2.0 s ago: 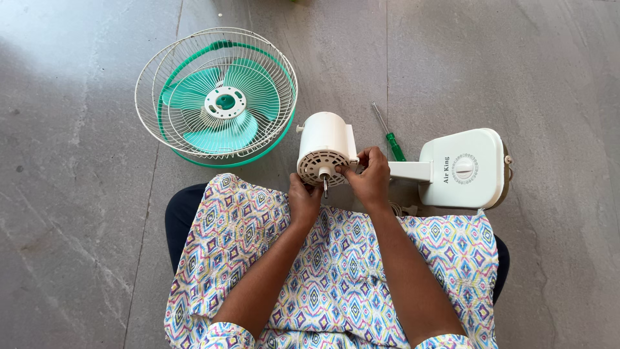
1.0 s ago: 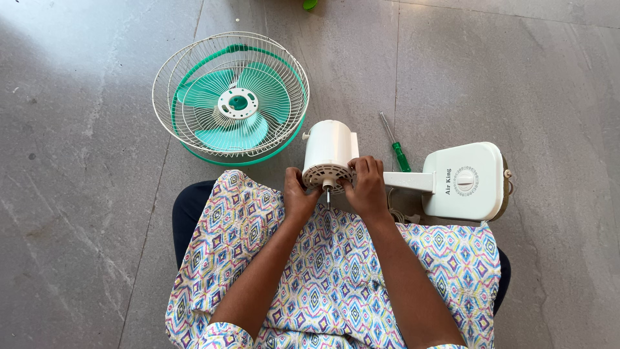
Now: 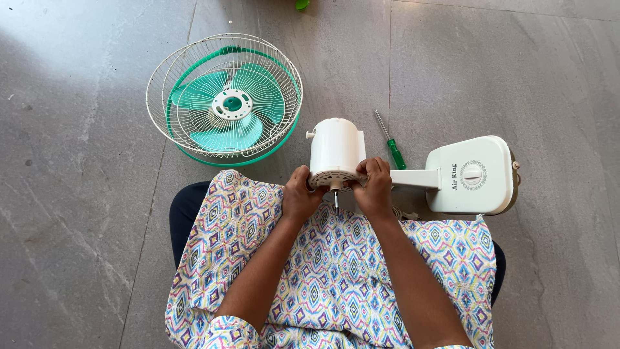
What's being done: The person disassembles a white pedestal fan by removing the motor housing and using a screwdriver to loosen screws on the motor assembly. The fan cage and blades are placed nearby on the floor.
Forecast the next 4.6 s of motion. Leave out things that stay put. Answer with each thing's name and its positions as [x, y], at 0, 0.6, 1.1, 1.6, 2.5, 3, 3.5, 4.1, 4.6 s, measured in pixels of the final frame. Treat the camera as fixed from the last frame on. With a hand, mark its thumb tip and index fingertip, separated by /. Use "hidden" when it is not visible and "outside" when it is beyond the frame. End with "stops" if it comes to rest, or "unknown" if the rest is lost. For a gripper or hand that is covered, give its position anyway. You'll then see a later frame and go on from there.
left hand: [329, 185]/[312, 179] [329, 186]/[313, 179] [328, 186]/[312, 178] [327, 185]/[312, 178] [325, 188]/[310, 175] [321, 189]/[314, 179] [320, 187]/[313, 179] [320, 191]/[306, 180] [314, 172]/[308, 181]
right hand: [350, 181]/[360, 170] [349, 181]/[358, 166] [348, 181]/[356, 165] [339, 181]/[353, 162] [336, 181]/[342, 167] [334, 191]/[336, 180] [333, 189]/[336, 182] [329, 193]/[333, 177] [350, 159]/[370, 154]

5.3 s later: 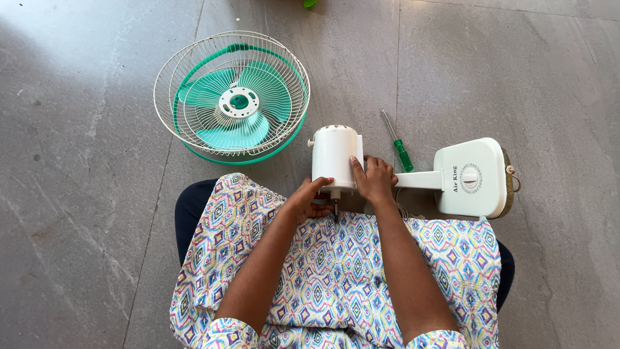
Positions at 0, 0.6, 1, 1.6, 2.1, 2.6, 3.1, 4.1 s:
left hand: [329, 179]/[315, 179] [329, 180]/[319, 180] [330, 181]/[319, 180] [331, 184]/[319, 179] [332, 186]/[313, 172] [337, 194]/[316, 165] [340, 192]/[315, 165] [333, 180]/[313, 171]
right hand: [352, 161]/[365, 158] [349, 162]/[364, 158] [347, 163]/[360, 158] [349, 161]/[361, 156] [348, 159]/[366, 154] [350, 164]/[367, 145] [347, 163]/[365, 146] [337, 175]/[360, 154]

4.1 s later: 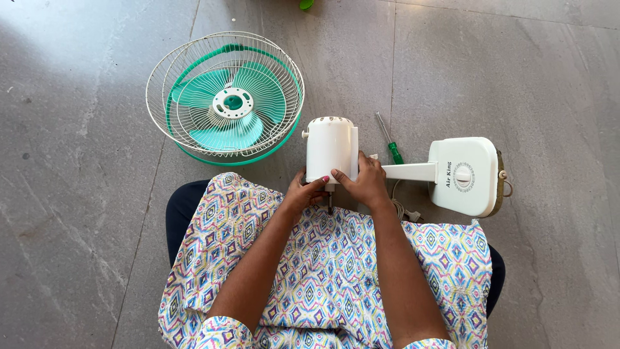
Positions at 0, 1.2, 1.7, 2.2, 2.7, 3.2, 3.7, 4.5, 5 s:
left hand: [326, 178]/[307, 170] [320, 177]/[316, 165] [313, 181]/[317, 171] [316, 179]/[317, 174] [316, 177]/[318, 173] [319, 174]/[316, 166] [323, 171]/[315, 164] [326, 168]/[309, 161] [332, 170]/[311, 166]
right hand: [331, 174]/[354, 153] [337, 182]/[342, 167] [346, 180]/[345, 173] [349, 180]/[345, 175] [347, 177]/[345, 172] [351, 187]/[370, 176] [344, 184]/[352, 172] [349, 176]/[356, 173] [349, 183]/[362, 180]

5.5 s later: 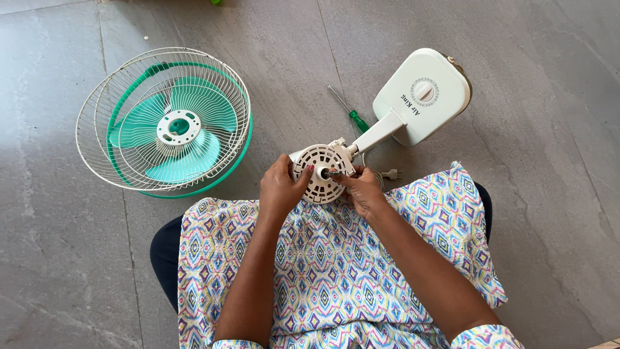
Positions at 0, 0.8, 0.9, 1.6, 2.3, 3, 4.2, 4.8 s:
white fan body with motor, stand and base: [372, 137] [380, 138] [382, 139] [383, 143] [387, 148] [382, 148] [380, 146] [368, 133]
left hand: [311, 168]/[292, 173] [351, 170]/[332, 141] [347, 171]/[333, 142] [351, 176]/[335, 146] [352, 146]/[338, 145] [340, 120]/[331, 139] [340, 125]/[328, 143] [345, 173]/[328, 151]
right hand: [334, 173]/[347, 167] [336, 177]/[351, 171] [336, 176]/[352, 171] [336, 179]/[355, 177] [336, 183]/[352, 180] [329, 180]/[348, 178] [327, 180]/[347, 174] [333, 184]/[346, 171]

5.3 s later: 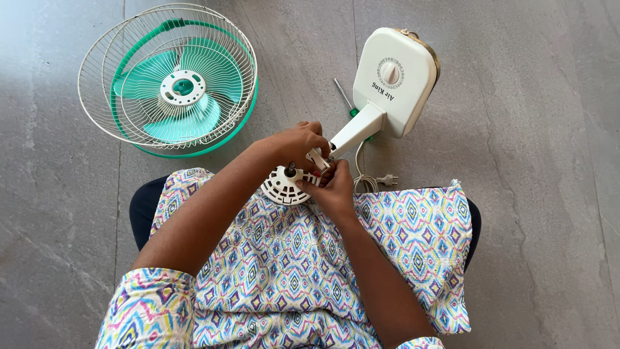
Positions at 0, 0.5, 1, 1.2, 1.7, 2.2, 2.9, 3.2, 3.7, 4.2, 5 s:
left hand: [313, 178]/[325, 157] [300, 184]/[321, 163] [299, 185]/[298, 149] [302, 184]/[299, 148] [304, 182]/[301, 143] [306, 179]/[300, 142] [309, 174]/[302, 140] [311, 174]/[303, 142] [309, 172]/[302, 139] [280, 158]/[268, 147] [287, 211]/[282, 195]
right hand: [299, 181]/[324, 167] [298, 187]/[325, 173] [296, 187]/[323, 173] [296, 187]/[323, 173] [297, 187]/[324, 171] [294, 185]/[320, 170] [285, 195]/[300, 191] [285, 194]/[302, 185] [313, 188]/[333, 185] [316, 149]/[327, 147] [292, 191]/[300, 130]

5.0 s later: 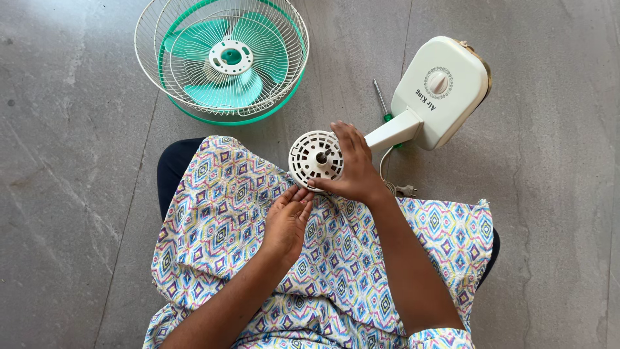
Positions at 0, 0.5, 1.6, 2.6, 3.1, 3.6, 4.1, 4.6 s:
white fan body with motor, stand and base: [384, 135] [389, 137] [399, 163] [391, 164] [393, 165] [399, 170] [401, 169] [405, 153]
left hand: [302, 202]/[298, 186] [307, 190]/[305, 190] [314, 177]/[300, 156] [314, 189]/[302, 179] [313, 187]/[304, 175] [304, 152]/[281, 148] [296, 193]/[333, 149] [305, 190]/[341, 146]
right hand: [312, 183]/[335, 126] [314, 169]/[336, 132] [332, 168]/[337, 147] [326, 184]/[329, 169] [325, 184]/[330, 169] [329, 184]/[339, 161] [481, 158]/[525, 153] [465, 114]/[509, 110]

